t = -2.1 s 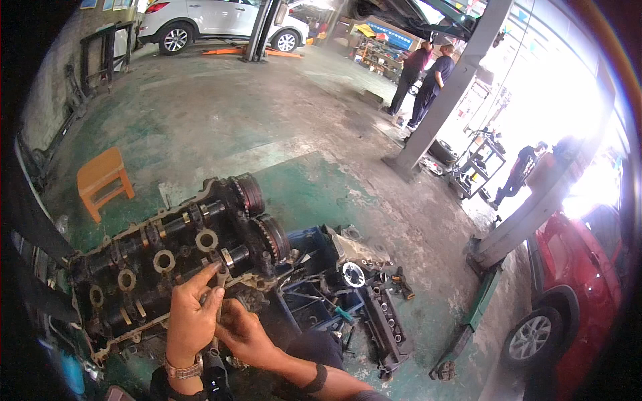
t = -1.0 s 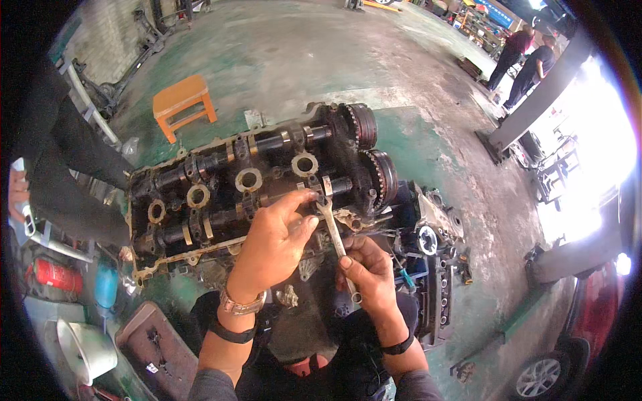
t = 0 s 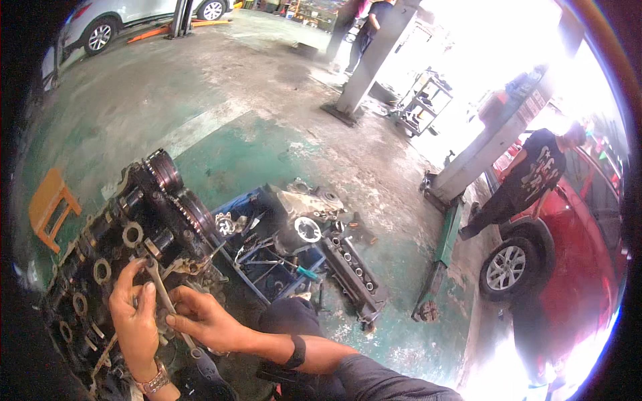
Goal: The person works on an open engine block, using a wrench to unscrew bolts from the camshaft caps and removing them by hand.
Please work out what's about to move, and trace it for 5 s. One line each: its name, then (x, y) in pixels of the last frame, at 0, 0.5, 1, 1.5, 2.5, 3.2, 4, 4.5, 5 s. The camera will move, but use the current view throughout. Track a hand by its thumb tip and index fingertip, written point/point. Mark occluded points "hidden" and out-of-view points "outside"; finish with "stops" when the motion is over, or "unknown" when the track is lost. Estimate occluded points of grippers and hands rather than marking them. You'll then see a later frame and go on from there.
silver combination wrench: (169, 305) (198, 267) (208, 244) (220, 227) (222, 217) (226, 213) (224, 225) (223, 247) (200, 284)
left hand: (147, 287)/(142, 262) (174, 273)/(162, 246) (172, 270)/(162, 247) (171, 266)/(158, 243) (181, 263)/(167, 241) (180, 264)/(167, 241) (181, 262)/(166, 239) (174, 265)/(165, 243) (164, 279)/(155, 258)
right hand: (167, 318)/(164, 304) (213, 277)/(208, 272) (232, 252)/(229, 237) (273, 219)/(253, 223) (256, 225)/(258, 216) (260, 227)/(265, 214) (250, 242)/(250, 237) (244, 264)/(243, 259) (219, 302)/(214, 297)

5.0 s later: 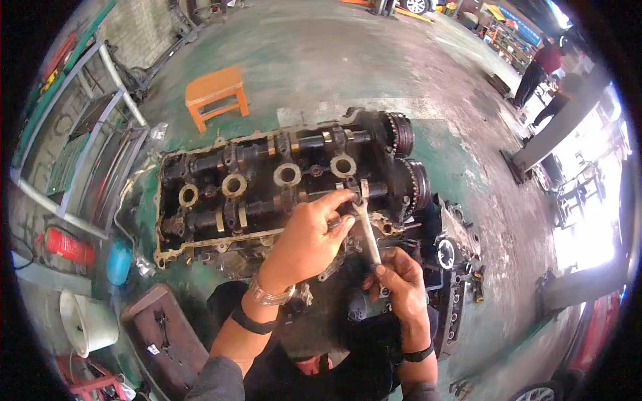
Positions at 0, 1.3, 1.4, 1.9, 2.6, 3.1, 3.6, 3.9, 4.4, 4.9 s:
silver combination wrench: (371, 243) (379, 238) (370, 242) (360, 244) (328, 238) (355, 239) (370, 236) (375, 234) stops
bunch of dark bolts: hidden hidden hidden hidden hidden hidden hidden (321, 208) (300, 223) (273, 224)
left hand: (351, 220)/(352, 197) (348, 220)/(349, 195) (349, 219)/(350, 195) (347, 222)/(348, 199) (338, 219)/(342, 195) (336, 219)/(338, 194) (342, 220)/(344, 196) (350, 210)/(357, 195) (329, 185)/(349, 192) (281, 158)/(305, 160)
right hand: (377, 267)/(374, 261) (388, 256)/(381, 249) (379, 261)/(373, 253) (363, 267)/(357, 257) (318, 262)/(318, 248) (364, 254)/(353, 242) (392, 251)/(378, 236) stops

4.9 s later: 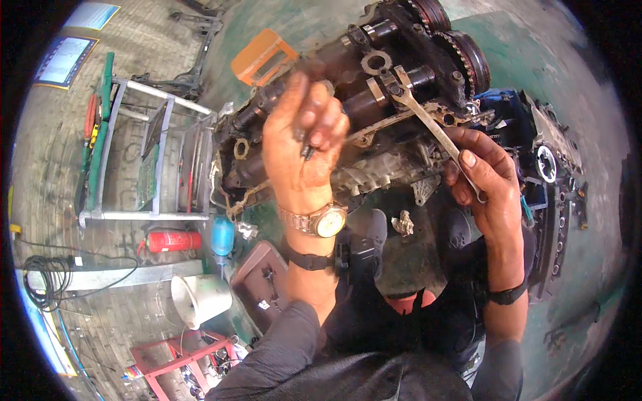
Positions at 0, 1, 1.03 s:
bunch of dark bolts: (306, 146) (242, 150) (242, 150)
left hand: (290, 79)/(312, 70) (220, 112)/(224, 106) (220, 112)/(224, 106)

